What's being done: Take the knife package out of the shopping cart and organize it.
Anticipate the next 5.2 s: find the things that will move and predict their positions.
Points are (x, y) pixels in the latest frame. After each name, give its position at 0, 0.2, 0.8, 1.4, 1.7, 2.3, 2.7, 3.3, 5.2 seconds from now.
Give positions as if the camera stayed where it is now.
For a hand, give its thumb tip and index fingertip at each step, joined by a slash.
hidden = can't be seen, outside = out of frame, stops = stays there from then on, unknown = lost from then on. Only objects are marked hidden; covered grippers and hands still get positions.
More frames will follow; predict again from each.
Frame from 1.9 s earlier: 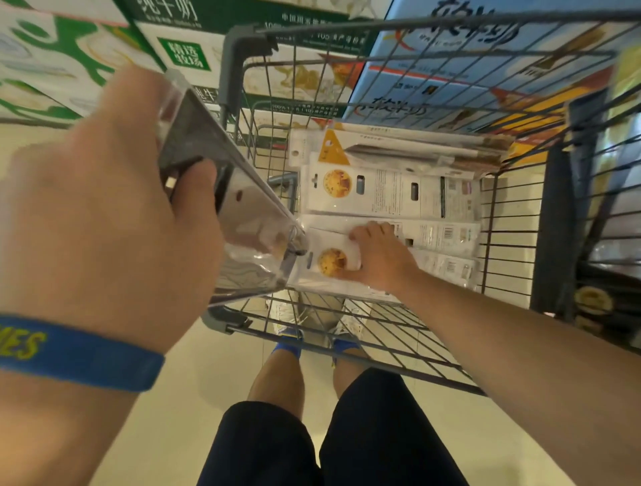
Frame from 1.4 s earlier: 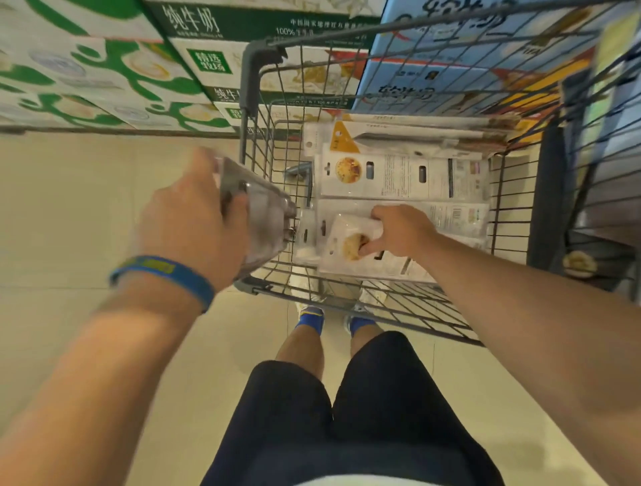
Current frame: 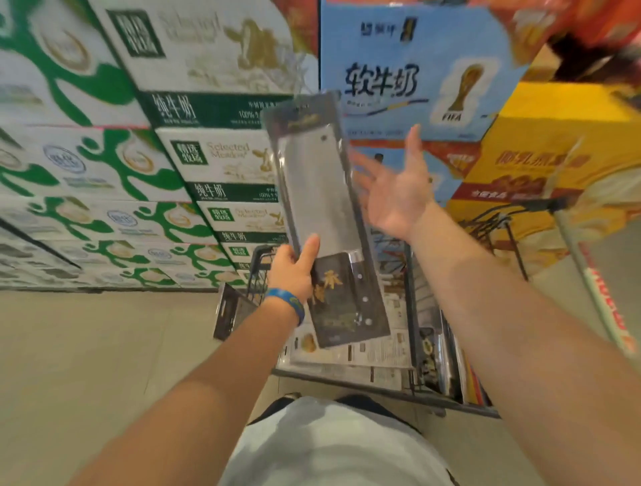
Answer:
cleaver in black pack with gold characters: (325, 220) (344, 226) (354, 246) (267, 296) (258, 293) (254, 321) (249, 303) (242, 278) (242, 278)
cleaver in black blister pack: (351, 353) (351, 353) (351, 353) (351, 353) (351, 353) (351, 353) (344, 326) (336, 295) (235, 322)
steel-handled cleaver in black pack with gold seal: hidden hidden hidden hidden hidden (313, 322) (313, 322) (313, 322) (340, 352)
left hand: (318, 236)/(310, 258) (325, 237)/(316, 255) (306, 246)/(299, 240) (243, 318)/(232, 330) (239, 305)/(242, 281) (242, 313)/(234, 303) (267, 311)/(262, 299) (314, 294)/(312, 289) (274, 345)/(279, 322)
right hand: (394, 131)/(343, 155) (356, 175)/(348, 176) (323, 275)/(325, 269) (338, 360)/(342, 361) (340, 361)/(337, 344) (337, 357)/(331, 329) (330, 341)/(327, 338) (357, 318)/(352, 300) (323, 367)/(322, 353)

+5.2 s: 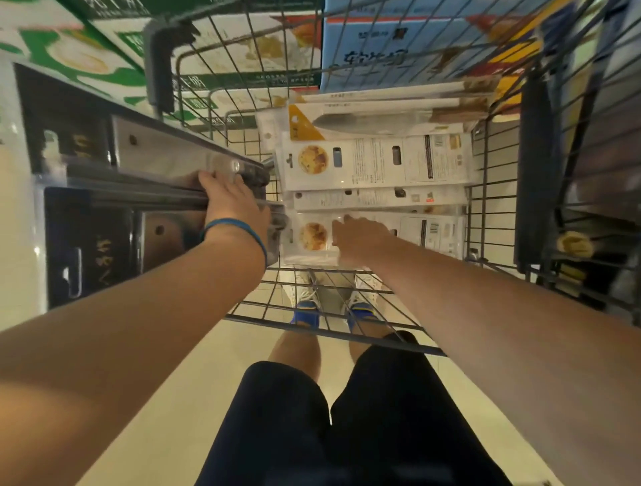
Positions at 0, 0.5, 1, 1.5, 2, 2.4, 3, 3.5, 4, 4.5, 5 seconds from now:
cleaver in black blister pack: (150, 235) (143, 268) (135, 301) (151, 375) (127, 336) (101, 260) (148, 235) stops
steel-handled cleaver in black pack with gold seal: (376, 238) (374, 241) (392, 247) (352, 256) (422, 213) hidden hidden hidden outside outside outside
gray wire shopping cart: (441, 185) (441, 185) (441, 185) (441, 185) (441, 185) (441, 185) (441, 185) (441, 185) (441, 185) (441, 185) (401, 155)
right hand: (345, 255)/(341, 230) (351, 259)/(344, 213) (344, 243)/(345, 251) (399, 250)/(373, 251) (452, 224)/(418, 223) (607, 213)/outside unknown

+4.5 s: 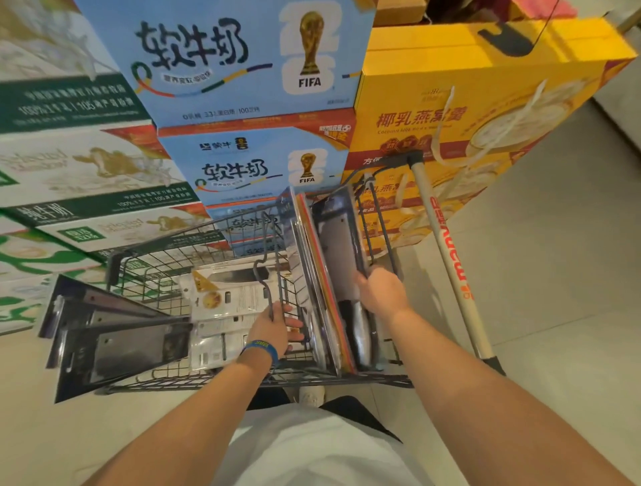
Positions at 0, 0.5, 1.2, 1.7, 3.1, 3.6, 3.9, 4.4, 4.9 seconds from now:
steel-handled cleaver in black pack with gold seal: (222, 350) (222, 350) (222, 350) (222, 350) (267, 329) (227, 320) (241, 296) (211, 251) (177, 277)
knife package with white printed back: (235, 299) (235, 299) (235, 299) (235, 299) (235, 299) (285, 297) hidden hidden hidden
gray wire shopping cart: (290, 296) (295, 295) (326, 284) (323, 299) stops
left hand: (276, 301)/(291, 313) (282, 299)/(296, 312) (321, 287)/(326, 301) (210, 358)/(205, 371) (237, 350)/(246, 325) (241, 309)/(243, 304) (211, 283)/(208, 272) (214, 300)/(237, 336) (202, 277)/(210, 275)
right hand: (355, 267)/(370, 271) (402, 304)/(401, 324) (431, 290)/(437, 305) (269, 289)/(272, 306) (257, 349)/(273, 354) (259, 326)/(263, 295) (261, 301)/(269, 303) (234, 268)/(221, 274) (259, 334)/(249, 346)

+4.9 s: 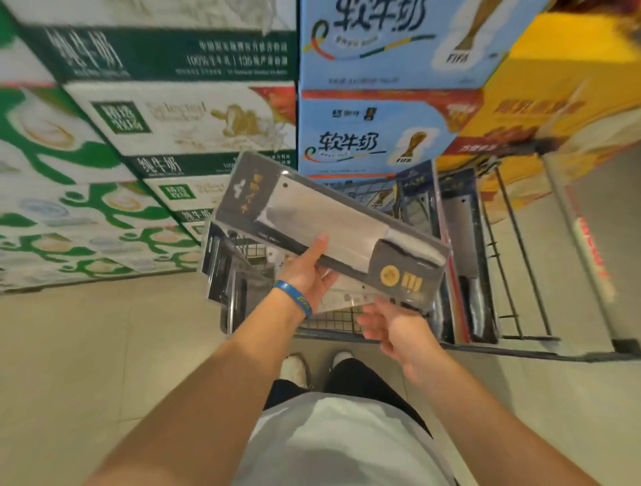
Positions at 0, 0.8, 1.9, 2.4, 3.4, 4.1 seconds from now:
steel-handled cleaver in black pack with gold seal: (330, 230) (557, 209) (461, 257) (473, 263) hidden hidden
left hand: (328, 238)/(332, 238) (413, 282)/(401, 271) (419, 300)/(412, 309) (420, 303)/(417, 308) (282, 287)/(278, 276) (302, 303)/(300, 288)
right hand: (374, 297)/(362, 309) (536, 238)/(537, 235) (468, 259)/(470, 263) (426, 230)/(411, 239) (348, 317)/(335, 293) (343, 301)/(341, 298)

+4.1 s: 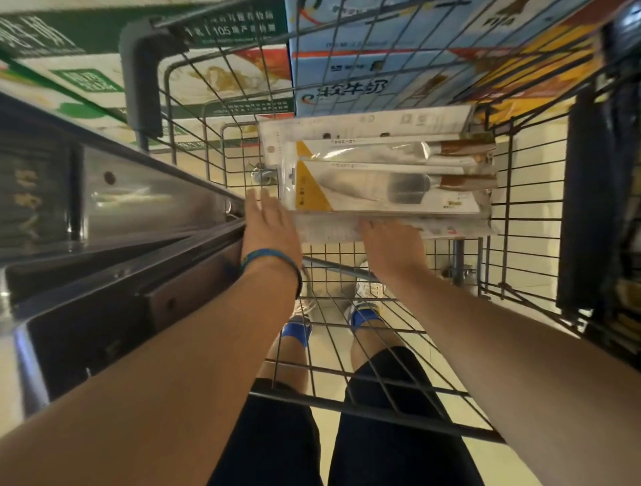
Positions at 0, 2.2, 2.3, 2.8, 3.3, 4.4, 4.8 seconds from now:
steel-handled cleaver in black pack with gold seal: (386, 227) (380, 158) (379, 164) (379, 168) (376, 168) outside hidden
left hand: (296, 249)/(294, 217) (316, 203)/(326, 208) (313, 202)/(325, 204) (324, 252)/(332, 258) (321, 234)/(324, 236) unknown
right hand: (374, 239)/(369, 232) (405, 145)/(394, 138) (393, 164)/(381, 158) (382, 236)/(378, 254) (387, 132)/(364, 174) outside unknown

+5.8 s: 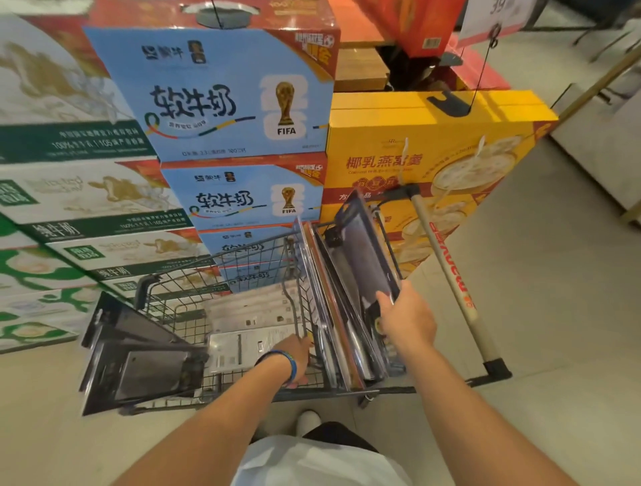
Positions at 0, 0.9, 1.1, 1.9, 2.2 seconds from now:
steel-handled cleaver in black pack with gold seal: (373, 271) (367, 285) (372, 288) (359, 301) hidden
left hand: (297, 365)/(299, 339) (290, 379)/(302, 334) (303, 377)/(308, 332) (198, 369)/(194, 384) (196, 371)/(185, 384)
right hand: (382, 290)/(398, 289) (375, 309)/(381, 317) (380, 306)/(391, 313) (237, 351)/(242, 357) (256, 365)/(259, 341)

